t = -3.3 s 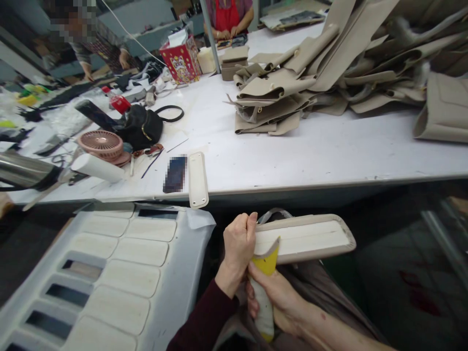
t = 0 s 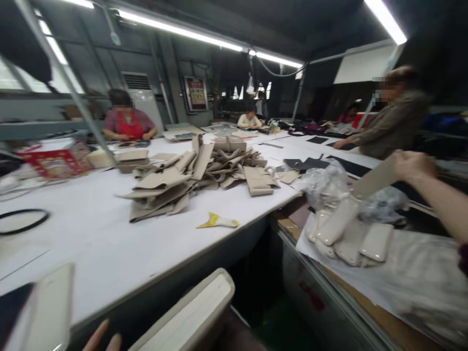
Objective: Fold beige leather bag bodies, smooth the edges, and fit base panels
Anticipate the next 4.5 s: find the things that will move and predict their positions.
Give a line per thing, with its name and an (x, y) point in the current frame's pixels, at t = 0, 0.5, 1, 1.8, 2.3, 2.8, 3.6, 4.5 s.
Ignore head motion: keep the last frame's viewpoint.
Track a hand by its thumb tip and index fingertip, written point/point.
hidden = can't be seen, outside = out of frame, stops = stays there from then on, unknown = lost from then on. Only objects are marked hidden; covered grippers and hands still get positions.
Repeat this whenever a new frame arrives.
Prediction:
beige studded base panel: hidden hidden hidden (229, 180) (170, 214) (100, 254) (94, 256) (94, 256)
beige studded base panel: hidden hidden (293, 239) (293, 239) (289, 208) (256, 231) (233, 186) (200, 294)
beige studded base panel: hidden hidden hidden hidden hidden (284, 243) (266, 229) (154, 244)

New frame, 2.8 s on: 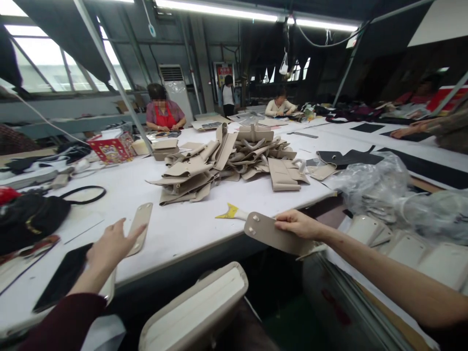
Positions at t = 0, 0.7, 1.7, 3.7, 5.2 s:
beige leather bag body: (196, 310) (196, 310) (196, 310) (196, 310) (211, 290)
beige studded base panel: (278, 234) (254, 184) (211, 292) (219, 345) (198, 299)
beige studded base panel: (312, 252) (290, 231) (181, 226) stops
left hand: (155, 223)/(138, 219) (283, 230)/(286, 229) (196, 284)/(199, 266) outside (140, 326)/outside
right hand: (274, 225)/(283, 231) (262, 165)/(258, 173) (213, 280)/(207, 263) (269, 279)/(260, 291) (229, 266)/(242, 277)

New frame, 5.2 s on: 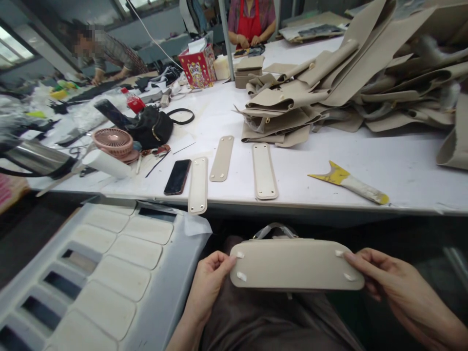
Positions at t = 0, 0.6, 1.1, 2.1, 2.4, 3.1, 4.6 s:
beige leather bag body: (292, 252) (306, 249) (306, 249) (291, 250) (296, 250) (314, 263) hidden
left hand: (237, 255)/(229, 270) (239, 255)/(231, 270) (239, 255)/(231, 271) (234, 254)/(229, 270) (237, 255)/(230, 271) (240, 258)/(233, 252) unknown
right hand: (347, 255)/(355, 273) (347, 250)/(358, 268) (347, 251)/(358, 269) (341, 254)/(350, 271) (340, 252)/(351, 270) (345, 253)/(343, 243) unknown

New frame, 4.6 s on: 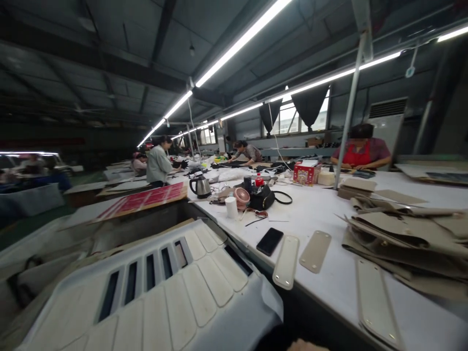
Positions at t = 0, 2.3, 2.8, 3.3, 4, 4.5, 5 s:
beige leather bag body: hidden hidden (269, 330) outside outside outside outside
beige studded base panel: hidden hidden (240, 347) outside outside outside outside

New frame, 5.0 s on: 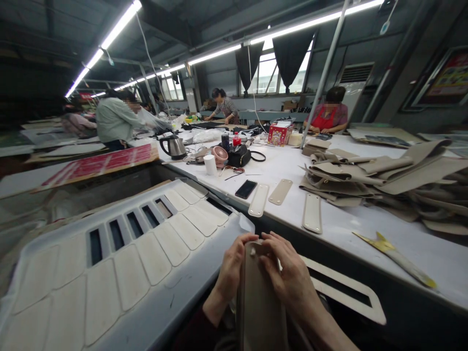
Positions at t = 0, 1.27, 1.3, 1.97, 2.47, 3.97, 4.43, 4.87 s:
beige leather bag body: (260, 302) (261, 295) (261, 289) (258, 312) (262, 319) (257, 307) (248, 255) (247, 290)
beige studded base panel: (262, 297) (264, 348) (262, 333) (259, 312) (264, 319) (253, 306) (245, 263) (253, 300)
left hand: (241, 241)/(256, 238) (263, 242)/(269, 240) (262, 241)/(270, 240) (246, 231)/(266, 235) (258, 239)/(264, 239) (236, 237)/(238, 238) (199, 253)/(193, 241) (239, 319)/(236, 289)
right hand: (266, 254)/(259, 245) outside outside (260, 243)/(260, 245) (263, 240)/(265, 241) outside/(269, 317) (287, 297)/(292, 260) (264, 273)/(263, 264)

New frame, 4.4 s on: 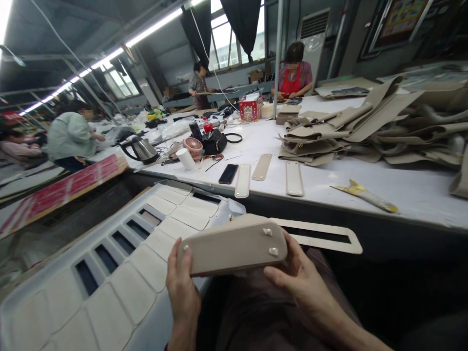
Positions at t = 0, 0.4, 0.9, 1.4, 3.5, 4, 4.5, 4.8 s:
beige leather bag body: (234, 239) (240, 271) (232, 273) (243, 271) (249, 260) (242, 263) (250, 277) (252, 276)
beige studded base panel: (233, 248) (248, 278) (229, 275) (241, 273) hidden (243, 313) (244, 291) (246, 288)
left hand: (186, 253)/(179, 243) (239, 298)/(232, 273) (215, 253)/(218, 247) (217, 232)/(225, 221) (242, 234)/(245, 227) (232, 230)/(241, 225) (226, 240)/(228, 226) (230, 235)/(228, 228)
right hand: (272, 267)/(276, 230) (251, 251)/(252, 243) (232, 255)/(232, 248) (242, 252)/(243, 253) unknown

